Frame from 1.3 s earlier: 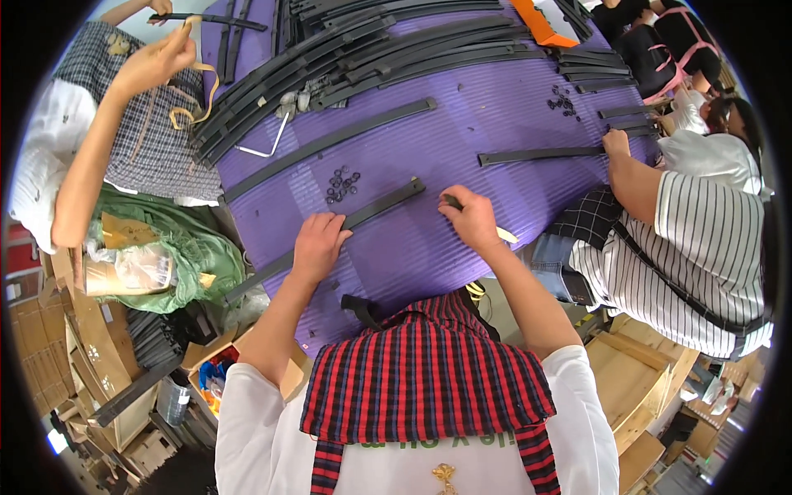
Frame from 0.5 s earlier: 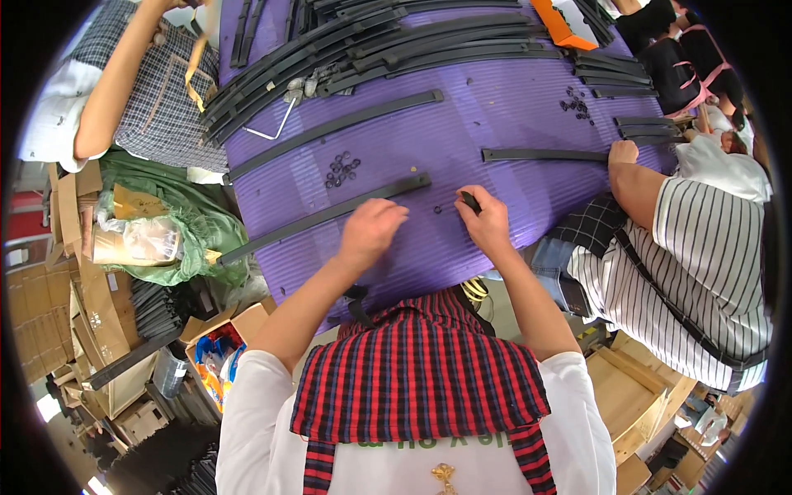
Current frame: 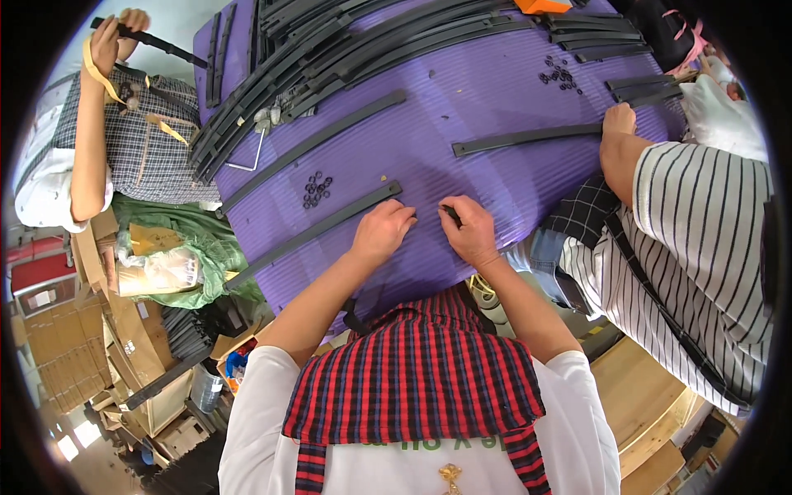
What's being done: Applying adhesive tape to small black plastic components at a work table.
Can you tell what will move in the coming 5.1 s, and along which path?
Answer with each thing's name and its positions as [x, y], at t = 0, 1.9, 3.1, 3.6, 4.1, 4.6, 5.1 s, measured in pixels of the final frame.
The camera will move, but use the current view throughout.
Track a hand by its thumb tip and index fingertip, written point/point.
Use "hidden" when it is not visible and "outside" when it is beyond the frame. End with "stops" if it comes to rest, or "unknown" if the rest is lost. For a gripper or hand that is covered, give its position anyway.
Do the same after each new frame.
black adhesive tape strip with yellow backing: [453, 215] hidden [426, 253] [409, 297] [398, 312] [395, 295] [404, 306]

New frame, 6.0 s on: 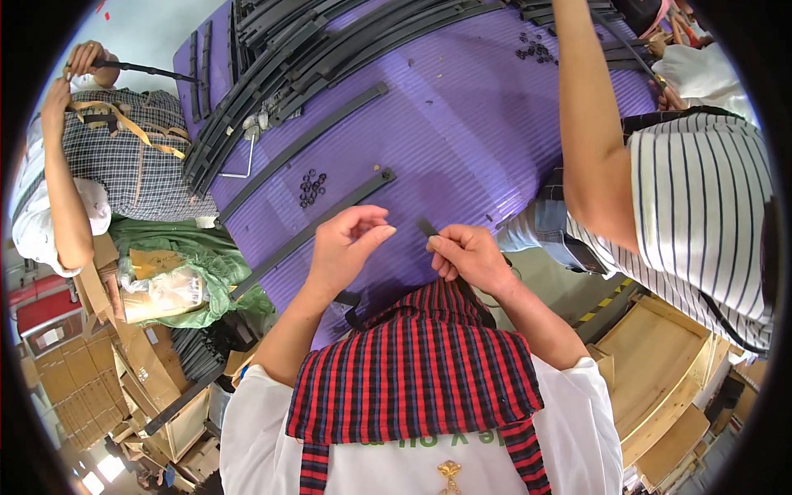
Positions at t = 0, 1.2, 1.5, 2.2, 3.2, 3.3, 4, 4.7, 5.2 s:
black adhesive tape strip with yellow backing: [432, 234] [396, 188] [396, 186] [396, 185] [404, 187] [415, 203] [418, 201] [459, 214] [460, 215]
left hand: [389, 231]/[383, 214] [382, 173]/[379, 174] [385, 172]/[381, 173] [386, 172]/[383, 173] [374, 167]/[377, 157] [369, 168]/[371, 158] [396, 183]/[403, 173] [372, 174]/[375, 166] [374, 179]/[378, 169]
right hand: [433, 238]/[431, 252] [397, 190]/[397, 206] [398, 187]/[397, 204] [399, 186]/[398, 204] [404, 183]/[402, 202] [408, 180]/[404, 198] [420, 185]/[409, 201] [457, 191]/[450, 206] [458, 193]/[450, 208]

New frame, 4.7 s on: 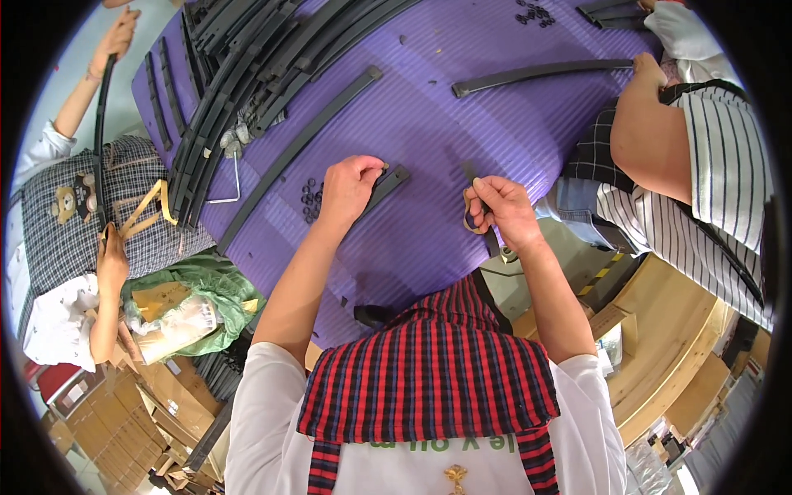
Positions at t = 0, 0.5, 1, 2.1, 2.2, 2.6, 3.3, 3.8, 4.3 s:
long black plastic strip with end hole: [369, 204] [369, 204] [369, 204] [369, 204] [369, 204] [369, 204] [369, 204] [369, 204] [309, 261]
black adhesive tape strip with yellow backing: [481, 204] [482, 206] [482, 207] [480, 208] [480, 207] [480, 206] [443, 211] [411, 193] [405, 181]
left hand: [376, 170]/[378, 161] [380, 175]/[383, 163] [383, 177]/[379, 167] [404, 185]/[393, 165] [404, 184]/[394, 166] [402, 179]/[396, 168] [406, 203]/[401, 197] [399, 184]/[395, 183] [393, 169]/[388, 170]
right hand: [477, 180]/[470, 196] [478, 182]/[470, 199] [477, 185]/[470, 201] [475, 186]/[468, 200] [475, 186]/[468, 201] [475, 185]/[469, 201] [447, 217]/[441, 232] [414, 194]/[416, 212] [408, 182]/[410, 202]

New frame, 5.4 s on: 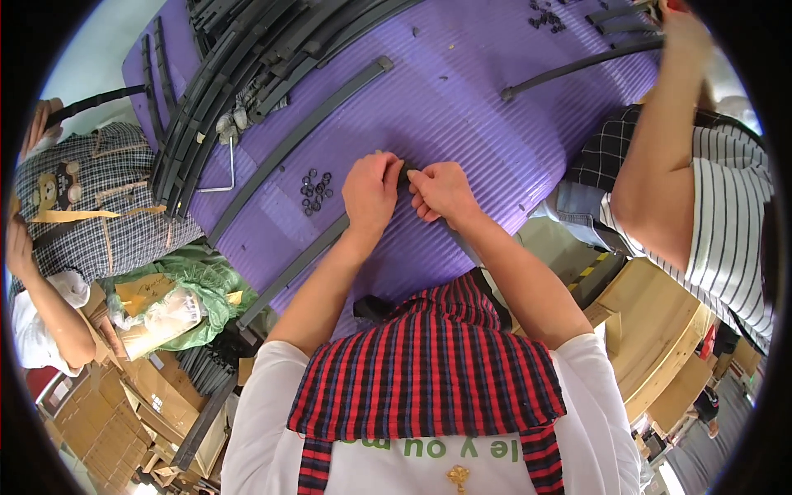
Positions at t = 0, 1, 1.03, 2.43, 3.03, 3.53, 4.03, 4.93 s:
long black plastic strip with end hole: [318, 246] [298, 302] [300, 305] [336, 331] [283, 336] [366, 260] [353, 300] [362, 300]
black adhesive tape strip with yellow backing: [410, 176] [405, 227] [407, 231] hidden [470, 274] [492, 307] [491, 312] [494, 319]
left hand: [398, 166]/[389, 155] [390, 241]/[400, 208] [391, 242]/[401, 211] [394, 330]/[378, 299] [403, 275]/[376, 269] [390, 260]/[369, 251] [374, 310]/[363, 300] [384, 292]/[375, 297]
right hand: [411, 171]/[414, 192] [406, 244]/[422, 240] [408, 247]/[425, 243] [463, 217]/[464, 214] [434, 296]/[453, 267] [379, 318]/[392, 290] [379, 345]/[384, 322] [384, 362]/[384, 356]

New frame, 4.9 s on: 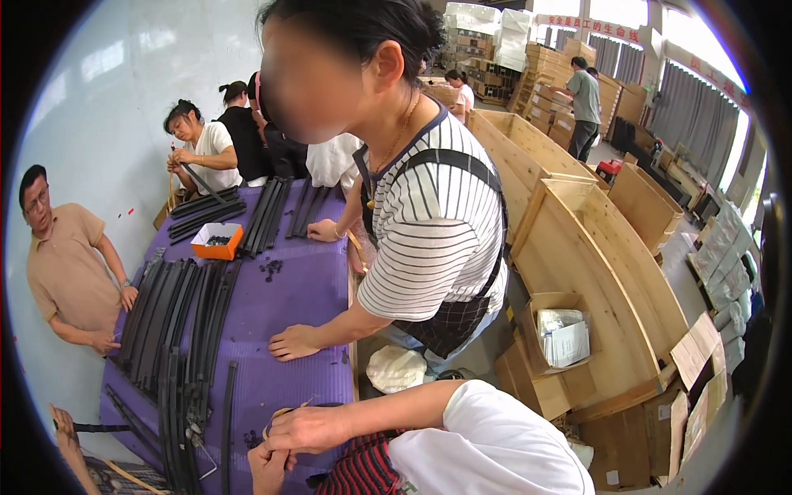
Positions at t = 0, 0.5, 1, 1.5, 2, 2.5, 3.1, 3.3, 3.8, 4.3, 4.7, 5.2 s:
long black plastic strip with end hole: [282, 455] [284, 456] [286, 457] [288, 457] outside [259, 446] [260, 456] [259, 457] [267, 458] [264, 458] [256, 449] [265, 472]
black adhesive tape strip with yellow backing: [312, 406] [276, 420] [277, 417] [281, 413] [304, 409] [291, 408] [259, 425] [262, 429] stops
left hand: [280, 441]/[289, 452] [291, 447]/[293, 446] [288, 448]/[267, 429] [310, 446]/[282, 426] [299, 438]/[297, 430] [246, 421]/[271, 429] [245, 426]/[268, 431] [243, 427]/[264, 430] [255, 431]/[268, 421] [255, 433]/[262, 418] [261, 441]/[264, 424] [248, 436]/[263, 422]
right hand: [296, 464]/[276, 451] [293, 455]/[278, 447] [287, 460]/[277, 452] [310, 458]/[288, 451] [321, 429]/[295, 413] [301, 427]/[280, 411] [275, 448]/[250, 430] [275, 448]/[254, 435] [281, 449]/[258, 436] [278, 455]/[256, 443] [277, 453]/[254, 437] [279, 454]/[259, 442]

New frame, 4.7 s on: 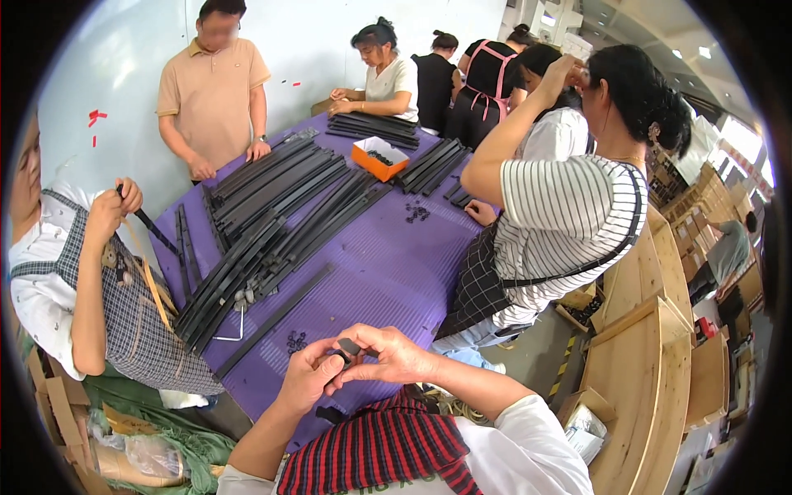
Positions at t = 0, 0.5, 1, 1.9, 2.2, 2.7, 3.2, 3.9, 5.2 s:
long black plastic strip with end hole: [337, 363] [325, 387] [309, 418] [309, 399] [311, 401] [308, 391] stops
black adhesive tape strip with yellow backing: [351, 348] [352, 353] [354, 362] [414, 361] [411, 357] [405, 369] [409, 383] [414, 366] [389, 334]
left hand: [341, 357]/[347, 341] [330, 344]/[349, 340] [301, 353]/[319, 351] [227, 459]/[244, 457] [226, 451]/[240, 448] [264, 393]/[262, 393] [303, 359]/[298, 355] [334, 343]/[329, 338] [352, 351]/[348, 344]
right hand: [347, 377]/[339, 350] [349, 379]/[339, 356] [358, 379]/[348, 365] [411, 370]/[407, 365] [407, 367]/[403, 361] [402, 379]/[398, 373] [405, 389]/[405, 383] [412, 372]/[409, 366] [383, 340]/[385, 334]

